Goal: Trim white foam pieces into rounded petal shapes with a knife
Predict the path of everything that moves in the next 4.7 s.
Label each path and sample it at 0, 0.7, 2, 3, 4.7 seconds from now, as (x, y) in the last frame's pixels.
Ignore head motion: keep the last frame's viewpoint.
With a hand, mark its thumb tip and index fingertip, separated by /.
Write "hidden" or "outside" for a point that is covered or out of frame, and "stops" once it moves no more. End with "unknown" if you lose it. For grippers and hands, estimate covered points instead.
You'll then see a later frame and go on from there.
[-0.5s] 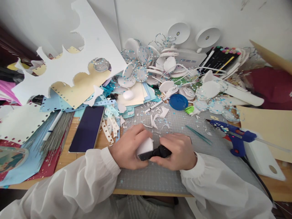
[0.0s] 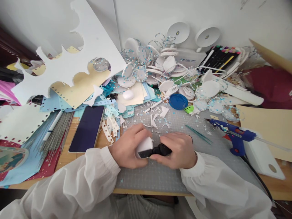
white foam disc: (144, 147) (144, 139) (145, 138) (145, 152) (142, 144)
black utility knife: (163, 150) (176, 137) (170, 162) (171, 158) (167, 146)
left hand: (145, 155)/(152, 140) (151, 153)/(152, 127) (143, 123)/(160, 133) (144, 153)/(160, 145) (143, 127)/(143, 139)
right hand: (149, 155)/(164, 149) (163, 138)/(174, 140) (159, 146)/(154, 145) (163, 143)/(160, 144) (156, 149)/(165, 146)

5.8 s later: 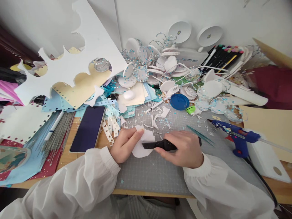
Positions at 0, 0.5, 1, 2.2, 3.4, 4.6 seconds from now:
white foam disc: (143, 142) (142, 142) (142, 142) (143, 139) (142, 135) (147, 127)
black utility knife: (170, 144) (169, 143) (170, 143) (171, 140) (177, 133) (180, 135)
left hand: (143, 130)/(136, 145) (143, 129)/(135, 145) (143, 129)/(136, 145) (140, 127)/(136, 141) (149, 132)/(147, 132) (148, 131)/(141, 117)
right hand: (155, 147)/(169, 146) (155, 145)/(169, 145) (155, 144)/(169, 145) (158, 138)/(169, 142) (167, 131)/(174, 136) (169, 133)/(175, 136)

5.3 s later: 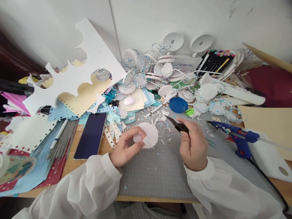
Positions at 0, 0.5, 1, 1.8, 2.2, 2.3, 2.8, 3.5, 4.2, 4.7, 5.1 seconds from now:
white foam disc: (147, 135) (149, 141) (149, 142) (150, 144) (150, 143) (149, 142) (150, 141) (154, 150) stops
black utility knife: (182, 128) (181, 141) (181, 143) (181, 144) (181, 143) (181, 142) (181, 142) (181, 144) (180, 145) (178, 148) (177, 149)
left hand: (145, 140)/(144, 142) (150, 147)/(144, 149) (148, 146)/(143, 150) (149, 147)/(143, 152) (149, 145)/(145, 148) (150, 144)/(148, 145) (151, 147)/(150, 147) (151, 149)/(151, 153) (151, 145)/(148, 149) (151, 145)/(148, 149) (150, 143)/(148, 149)
right hand: (183, 132)/(177, 120) (170, 137)/(169, 135) (166, 138)/(167, 138) (164, 140)/(166, 140) (166, 138)/(167, 138) (166, 137)/(167, 138) (166, 138)/(167, 139) (164, 139)/(166, 141) (164, 141)/(165, 144) (162, 145)/(168, 152) (160, 145)/(166, 152)

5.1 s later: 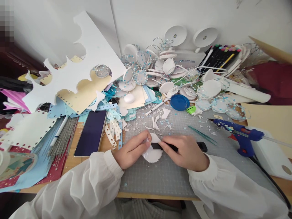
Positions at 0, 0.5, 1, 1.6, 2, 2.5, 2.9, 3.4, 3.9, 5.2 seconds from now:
white foam disc: (152, 148) (152, 148) (150, 143) (150, 138) (150, 136) (151, 138) (152, 142) (152, 143) (152, 142) (149, 134)
left hand: (150, 141)/(148, 146) (149, 139)/(147, 144) (147, 136)/(146, 141) (145, 133)/(145, 137) (145, 132)/(145, 137) (146, 134)/(147, 138) (148, 137)/(148, 141) (149, 138)/(148, 142) (149, 137)/(149, 141) (144, 132)/(146, 135)
right hand: (161, 143)/(166, 149) (162, 142)/(164, 145) (162, 141)/(167, 147) (162, 139)/(168, 146) (163, 139)/(169, 147) (163, 138)/(168, 144) (163, 140)/(165, 145) (161, 143)/(164, 148) (162, 143)/(163, 145) (161, 139)/(165, 143)

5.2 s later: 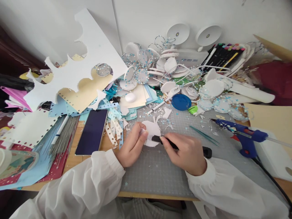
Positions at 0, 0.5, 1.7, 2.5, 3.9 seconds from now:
white foam disc: (151, 134) (149, 127) (151, 172) hidden (153, 148)
black utility knife: (181, 146) (181, 130) (196, 148) (196, 148) (185, 126)
left hand: (146, 132)/(147, 135) (139, 126)/(145, 128) (148, 186)/(145, 158) unknown
right hand: (162, 139)/(166, 143) (180, 125)/(180, 132) (172, 186)/(178, 197) unknown

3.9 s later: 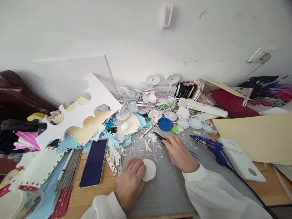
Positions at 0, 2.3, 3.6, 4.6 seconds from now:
black utility knife: (171, 146) (174, 151) stops
thin metal wire: hidden hidden (146, 167) (191, 175)
right hand: (170, 148)/(162, 143) (158, 180)/(150, 178) (147, 185)/(147, 192) (199, 179)/(192, 175)

